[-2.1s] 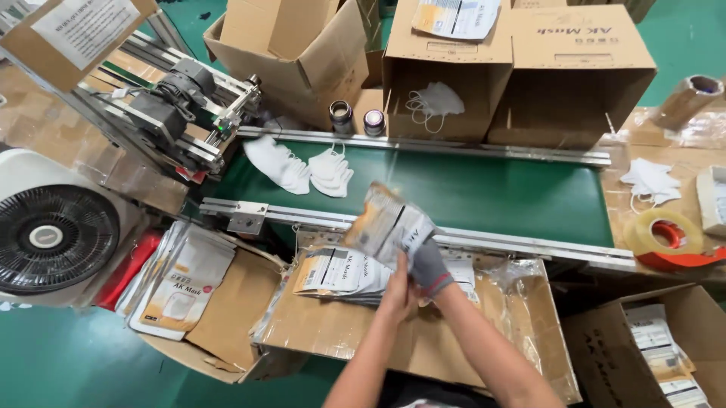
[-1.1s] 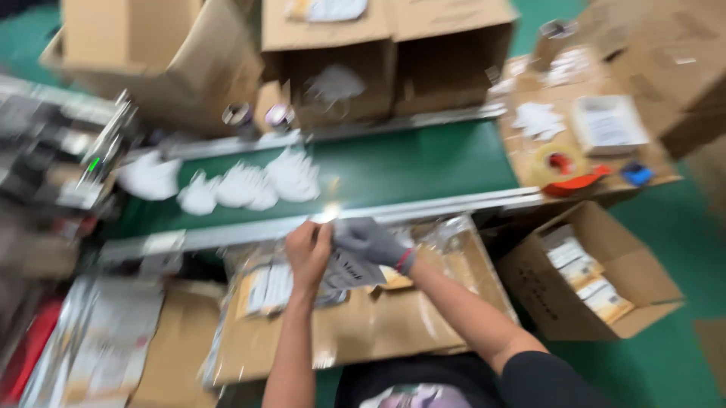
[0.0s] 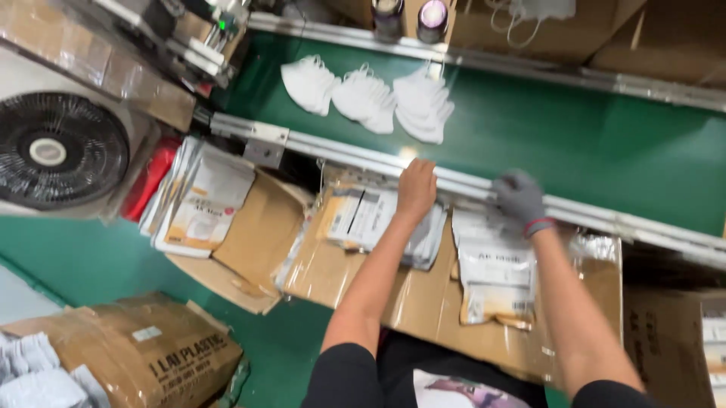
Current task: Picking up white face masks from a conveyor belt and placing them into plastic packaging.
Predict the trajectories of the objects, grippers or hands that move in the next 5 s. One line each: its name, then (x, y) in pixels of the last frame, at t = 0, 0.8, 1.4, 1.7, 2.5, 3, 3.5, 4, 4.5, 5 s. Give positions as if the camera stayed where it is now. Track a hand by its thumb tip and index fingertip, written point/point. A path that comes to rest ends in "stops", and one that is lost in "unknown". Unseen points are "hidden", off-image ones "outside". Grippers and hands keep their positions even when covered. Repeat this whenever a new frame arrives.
bunch of white masks: (423, 107) (493, 105) (487, 107) (474, 97) (498, 165) (500, 170) (492, 161) (417, 100) (420, 127) (435, 160)
left hand: (434, 178)/(435, 167) (416, 116)/(401, 101) (385, 102)/(376, 99) (452, 146)/(441, 131) (436, 181)/(433, 144) (436, 190)/(433, 151) (400, 109)/(372, 88) (415, 132)/(406, 114) (420, 141)/(399, 123) (439, 161)/(430, 142)
right hand: (496, 183)/(503, 175) (499, 119)/(504, 110) (486, 112)/(491, 101) (476, 107)/(480, 93) (502, 160)/(512, 144) (503, 166)/(513, 151) (498, 168)/(506, 158) (450, 109)/(448, 86) (425, 156)/(429, 135) (447, 164)/(453, 132)

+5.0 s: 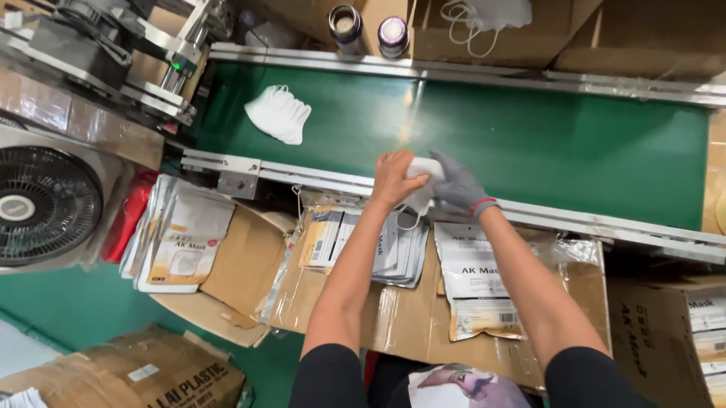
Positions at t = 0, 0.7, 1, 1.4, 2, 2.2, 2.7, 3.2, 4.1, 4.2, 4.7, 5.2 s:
bunch of white masks: (421, 181) (430, 175) (425, 200) (420, 146) (444, 152) (434, 169) (518, 105) (437, 213) (429, 267) (434, 202) hidden hidden
single white mask: hidden hidden (505, 147) (495, 88) (481, 4) (432, 140) hidden hidden hidden hidden hidden hidden
AK Mask plastic pouch: (340, 240) (340, 240) (340, 240) (340, 240) (340, 240) (340, 240) (340, 240) (326, 241) (362, 262) (396, 209) (444, 260) (420, 300)
left hand: (427, 178)/(414, 158) (403, 168)/(403, 157) (410, 186)/(415, 170) (410, 132)/(415, 123) (424, 145)/(422, 136) (417, 165)/(414, 152) (363, 219)/(359, 218) (364, 235)/(362, 232) (416, 235)/(415, 233) (432, 244)/(421, 239) (445, 278)/(439, 272) (414, 243)/(413, 239)
right hand: (435, 180)/(438, 145) (498, 156)/(477, 153) (531, 149)/(525, 148) (533, 66)/(532, 66) (500, 20)/(508, 17) (458, 135)/(458, 136) (501, 131)/(502, 116) (450, 217)/(447, 201) (421, 238)/(434, 222) (441, 229)/(447, 224) (453, 253)/(449, 233) (435, 274)/(448, 256)

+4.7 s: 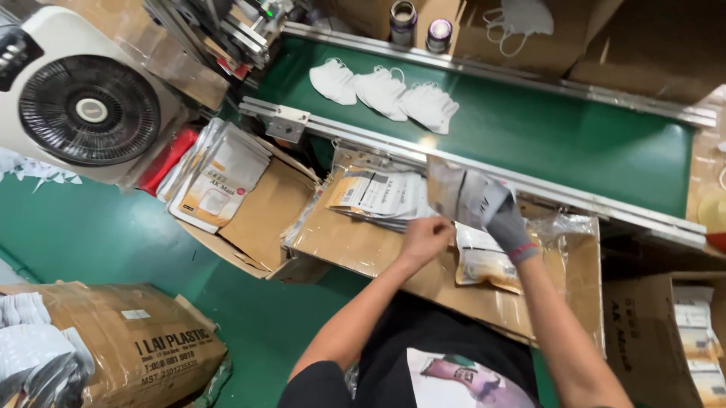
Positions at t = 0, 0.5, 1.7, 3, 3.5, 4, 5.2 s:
AK Mask plastic pouch: (465, 193) (444, 211) (484, 229) (494, 212) stops
single white mask: hidden hidden hidden (451, 270) (483, 277) (496, 268) (515, 252)
left hand: (458, 225)/(452, 224) (440, 183)/(438, 182) (439, 96)/(431, 99) (434, 231)/(443, 228) (461, 261)/(450, 239) (474, 256)/(469, 257) (473, 234)/(480, 236)
right hand: (469, 204)/(467, 187) (455, 204)/(468, 191) (464, 227)/(485, 201) (461, 256)/(468, 243) (516, 267)/(531, 252) (523, 267)/(519, 265) (546, 242)/(543, 238)

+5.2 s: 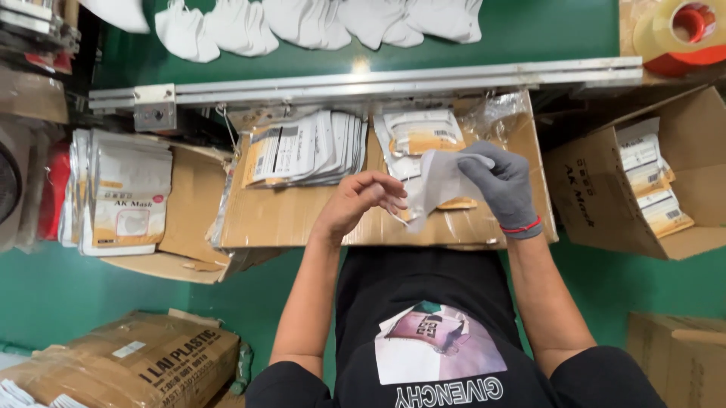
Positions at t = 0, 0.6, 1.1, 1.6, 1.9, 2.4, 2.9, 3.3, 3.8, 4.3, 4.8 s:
single white mask: (437, 184) outside outside hidden hidden hidden hidden hidden hidden hidden hidden
bunch of white masks: (445, 18) (445, 18) outside outside outside outside (322, 36) (337, 42) outside (344, 66) (335, 111)
AK Mask plastic pouch: (289, 153) (289, 153) (289, 153) (289, 153) (289, 153) (289, 153) (289, 153) (289, 153) (286, 122) (287, 126) (281, 121)
left hand: (386, 184)/(395, 180) (384, 22)/(380, 32) (404, 20)/(396, 22) (410, 8)/outside (390, 14)/(388, 17) (350, 22)/(340, 18) (323, 45)/(311, 32) (342, 55)/(312, 10) (300, 124)/(299, 127) (312, 122)/(311, 122) (298, 124)/(297, 121)
right hand: (464, 162)/(460, 157) (505, 47)/(518, 35) outside outside outside outside (332, 19)/outside (357, 50)/(348, 10) (363, 38)/(365, 10) (352, 63)/(356, 47) (339, 103)/(341, 96)

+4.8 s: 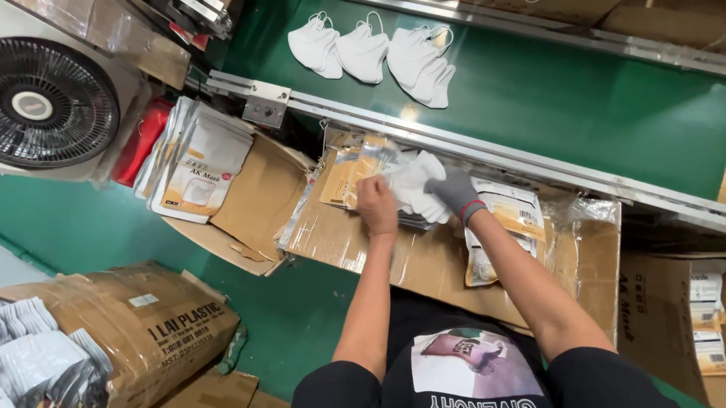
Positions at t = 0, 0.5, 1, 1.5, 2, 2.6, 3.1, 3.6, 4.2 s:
bunch of white masks: (417, 185) (445, 179) hidden hidden hidden hidden hidden hidden hidden
AK Mask plastic pouch: (365, 176) (436, 158) (487, 185) (486, 234) (436, 187) (521, 250) (502, 245) stops
bunch of white masks: (421, 66) (421, 66) (421, 66) (421, 66) (421, 66) (421, 66) (495, 78) (538, 58) (541, 68)
left hand: (381, 185)/(381, 183) (444, 178)/(431, 168) (474, 207)/(467, 188) (469, 189)/(463, 193) (419, 142)/(416, 150) (432, 174)/(434, 170) (457, 95)/(448, 82) (519, 100)/(518, 94) (516, 112)/(517, 105)
right hand: (426, 180)/(428, 172) (463, 183)/(463, 167) (482, 195)/(489, 173) (486, 209)/(498, 207) (505, 249)/(503, 244) (555, 240)/(580, 231) (495, 84)/(520, 95) (539, 73)/(538, 72) (548, 97)/(550, 99)

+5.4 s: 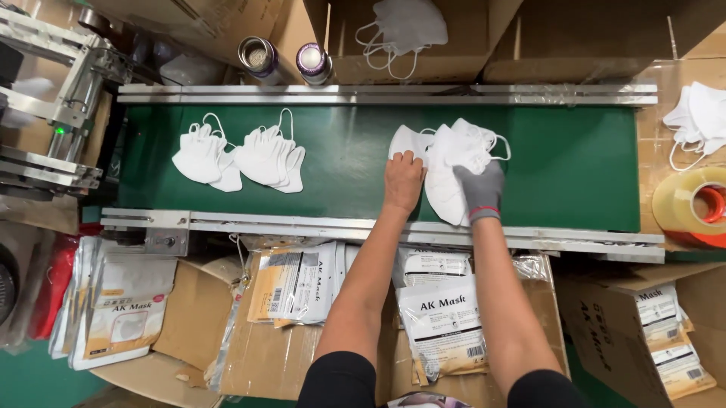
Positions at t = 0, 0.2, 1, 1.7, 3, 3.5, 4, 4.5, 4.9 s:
bunch of white masks: (459, 168) (478, 182) (486, 191) (345, 193) (359, 277) (342, 313) (308, 341) (307, 378) (310, 396)
AK Mask plastic pouch: (293, 284) (293, 284) (293, 284) (293, 284) (305, 293) (300, 278) (298, 280) (298, 302) (293, 302)
left hand: (424, 171)/(420, 170) (420, 165)/(418, 166) (354, 169)/(333, 165) (354, 199)/(341, 177) (330, 289)/(329, 282) (325, 273)/(328, 271) (329, 299)/(320, 288) (340, 299)/(336, 291) (347, 297)/(339, 285)
right hand: (454, 171)/(471, 160) (480, 178)/(490, 165) (478, 180)/(486, 164) (373, 190)/(373, 160) (387, 244)/(392, 223) (382, 259)/(383, 240) (347, 312)/(341, 298) (355, 288)/(351, 277) (351, 300)/(343, 289)

